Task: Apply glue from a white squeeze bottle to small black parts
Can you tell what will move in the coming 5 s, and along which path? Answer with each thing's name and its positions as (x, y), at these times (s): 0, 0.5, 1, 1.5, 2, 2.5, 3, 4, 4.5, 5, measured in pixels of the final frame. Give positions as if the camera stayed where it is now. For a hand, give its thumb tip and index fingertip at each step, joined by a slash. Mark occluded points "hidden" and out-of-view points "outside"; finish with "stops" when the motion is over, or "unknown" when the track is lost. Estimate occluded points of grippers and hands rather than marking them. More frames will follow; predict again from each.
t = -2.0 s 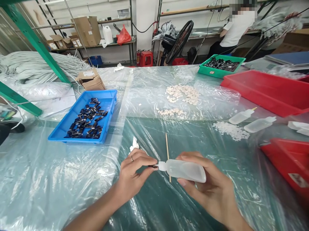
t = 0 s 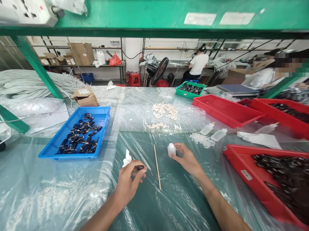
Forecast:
small black part: (140, 168) (138, 165) (144, 171) (148, 177) (150, 179) (150, 178) (150, 178) (153, 181) (155, 185) (162, 185)
left hand: (145, 170)/(145, 168) (142, 168)/(143, 166) (147, 175)/(147, 172) (152, 180)/(150, 183) (154, 180)/(153, 180) (156, 182)/(155, 179) (154, 181)/(155, 179) (155, 183)/(158, 183) (157, 188)/(162, 190) (159, 186)/(162, 186)
right hand: (173, 148)/(173, 147) (169, 120)/(167, 120) (166, 139)/(163, 138) (155, 176)/(152, 175) (181, 158)/(177, 156) (210, 142)/(211, 141) (205, 146)/(202, 144) (161, 181)/(161, 182) (162, 184)/(162, 184) (166, 188)/(160, 179)

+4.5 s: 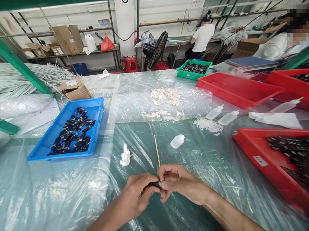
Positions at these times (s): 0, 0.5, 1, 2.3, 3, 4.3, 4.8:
small black part: (155, 185) (163, 185) (162, 180) (173, 171) (172, 170) hidden hidden
left hand: (158, 187)/(163, 189) (159, 185)/(163, 185) (157, 187)/(156, 169) (149, 175)/(154, 178) (145, 174)/(152, 180) (117, 162)/(117, 165) (128, 169)/(129, 163)
right hand: (162, 185)/(163, 184) (166, 190)/(160, 179) (173, 192)/(159, 167) (172, 181)/(177, 173) (172, 176)/(173, 171) (204, 143)/(198, 135) outside

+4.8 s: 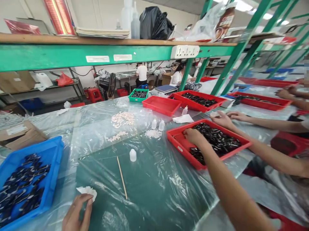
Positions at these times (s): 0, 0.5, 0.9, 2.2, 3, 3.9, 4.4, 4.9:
white squeeze glue bottle: (133, 155) (133, 155) (133, 155) (129, 164) (129, 178) (130, 179) stops
small black part: hidden (174, 139) (116, 187) hidden (113, 188) (116, 188) stops
left hand: (90, 206)/(92, 198) (104, 209)/(105, 203) (119, 191)/(121, 190) unknown
right hand: (184, 123)/(184, 121) (169, 139)/(166, 140) (124, 176)/(121, 175) (131, 169)/(130, 162) (129, 184)/(123, 175) (131, 187)/(127, 177) (132, 186)/(127, 176) (133, 188)/(125, 175)

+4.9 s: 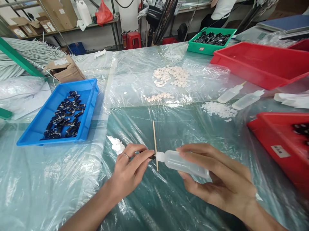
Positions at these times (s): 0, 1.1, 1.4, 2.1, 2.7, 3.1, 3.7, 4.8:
white squeeze glue bottle: (185, 164) (186, 153) (183, 155) (184, 167) (183, 166) (184, 165) (211, 138) (230, 128)
small black part: (153, 157) (146, 155) (146, 157) (148, 157) (149, 158) (148, 158) (149, 158) hidden
left hand: (148, 157)/(157, 153) (147, 154)/(148, 153) (148, 156)/(148, 154) (147, 156)/(150, 154) (146, 156)/(152, 154) (147, 156)/(152, 155) (149, 158)/(151, 157) unknown
right hand: (180, 170)/(181, 154) (180, 159)/(176, 146) (177, 162)/(176, 149) (176, 176)/(176, 160) (179, 174)/(177, 159) (180, 174)/(178, 159) (205, 144)/(202, 134) (210, 127)/(195, 114)

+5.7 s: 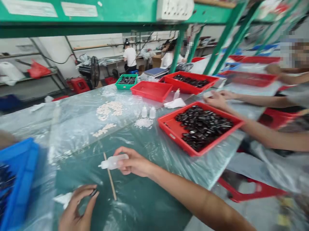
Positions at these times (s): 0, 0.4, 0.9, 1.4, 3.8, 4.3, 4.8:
white squeeze glue bottle: (115, 162) (114, 174) (112, 179) (111, 184) (118, 157) stops
small black part: (93, 192) (91, 195) (90, 197) (90, 198) (95, 201) (97, 204) (102, 205)
left hand: (95, 195)/(93, 191) (93, 196)/(91, 195) (93, 198)/(91, 196) (94, 197)/(92, 196) (100, 197)/(102, 189) (100, 206)/(105, 200) (107, 208)/(107, 203)
right hand: (119, 163)/(114, 159) (113, 180)/(110, 171) (110, 185)/(108, 177) (110, 193)/(104, 181) (126, 134)/(126, 136) (107, 118)/(107, 116) (121, 127)/(120, 128)

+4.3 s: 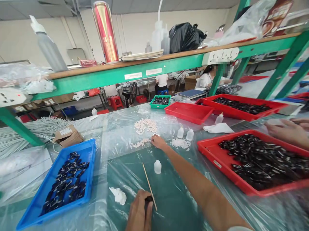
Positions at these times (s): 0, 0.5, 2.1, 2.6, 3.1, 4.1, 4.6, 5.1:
small black part: (149, 199) (152, 202) (149, 204) hidden hidden (154, 204) (159, 201) (160, 199)
left hand: (151, 202)/(156, 198) (155, 206)/(157, 201) (154, 204)/(153, 203) unknown
right hand: (152, 131)/(151, 129) (165, 140)/(163, 142) (171, 168)/(164, 167) (188, 145)/(189, 144) (183, 147)/(182, 146) (160, 200)/(160, 201) (166, 200)/(165, 200) (166, 204)/(152, 191)

